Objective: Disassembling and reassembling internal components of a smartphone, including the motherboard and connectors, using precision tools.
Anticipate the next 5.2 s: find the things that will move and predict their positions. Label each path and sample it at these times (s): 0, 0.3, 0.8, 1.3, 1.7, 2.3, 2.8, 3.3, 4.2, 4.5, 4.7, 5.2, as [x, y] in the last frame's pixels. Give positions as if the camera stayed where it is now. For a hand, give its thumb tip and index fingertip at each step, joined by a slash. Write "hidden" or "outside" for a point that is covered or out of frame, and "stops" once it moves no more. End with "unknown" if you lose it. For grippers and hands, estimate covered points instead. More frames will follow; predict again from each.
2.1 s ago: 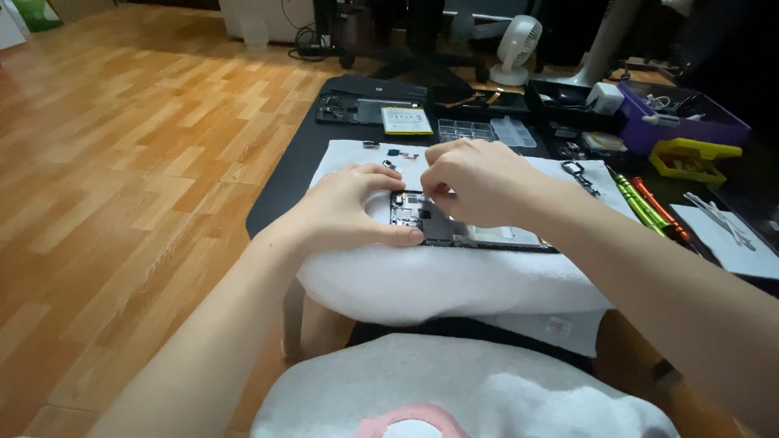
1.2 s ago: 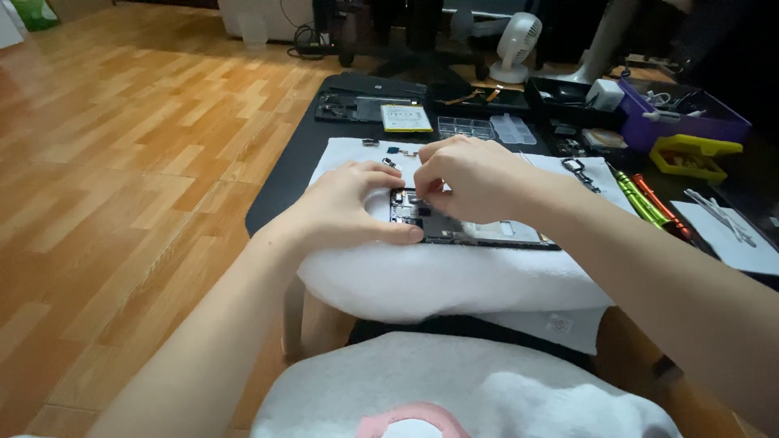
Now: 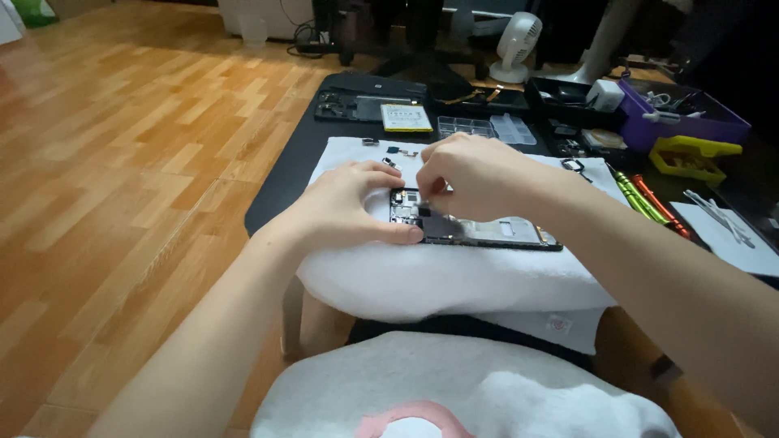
opened smartphone chassis: [472, 225] [474, 220] [474, 217] [474, 217] [471, 217] [440, 222] [444, 218] [431, 225] [451, 221] [446, 217] [464, 222] [462, 219]
cotton swab with dirty tip: [435, 196] [456, 173] [481, 166] [488, 161] [478, 178] [426, 206] [445, 190] [432, 213] [463, 216] [459, 213] [469, 196] [455, 192]
left hand: [420, 238]/[401, 187] [423, 238]/[405, 178] [427, 226]/[413, 175] [425, 239]/[410, 175] [424, 257]/[404, 182] [415, 255]/[398, 187] stops
right hand: [436, 199]/[429, 201] [450, 181]/[444, 179] [473, 164]/[464, 168] [480, 161]/[472, 163] [466, 189]/[456, 184] [422, 201]/[416, 203] [431, 199]/[428, 203] [427, 212]/[427, 214] [460, 219]/[453, 222] [455, 221]/[450, 223] [458, 207]/[455, 211] [453, 197]/[444, 194]

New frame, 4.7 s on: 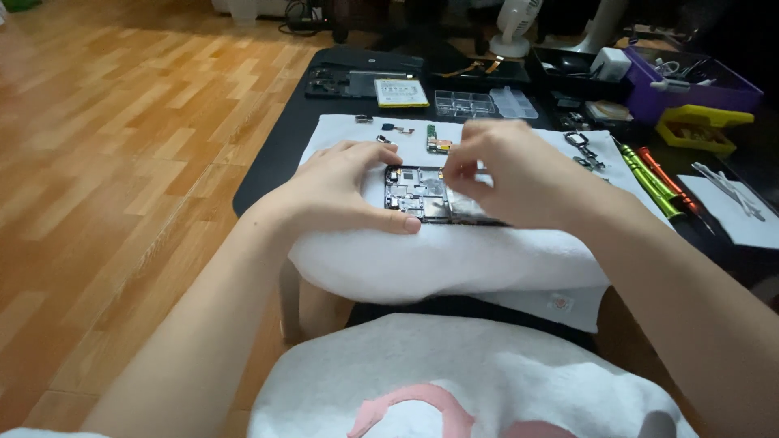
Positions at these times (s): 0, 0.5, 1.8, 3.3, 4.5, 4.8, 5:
cotton swab with dirty tip: [467, 174] [453, 171] [536, 179] [559, 178] [550, 202] [513, 203] [502, 194]
left hand: [411, 235]/[393, 167] [410, 237]/[392, 167] [452, 225]/[433, 170] [447, 219]/[436, 173] [447, 219]/[436, 170] [448, 220]/[437, 170] [453, 223]/[434, 167]
right hand: [456, 186]/[453, 191] [451, 177]/[441, 174] [525, 189]/[523, 184] [544, 189]/[537, 191] [553, 208]/[545, 222] [509, 205]/[508, 218] [499, 199]/[493, 198]

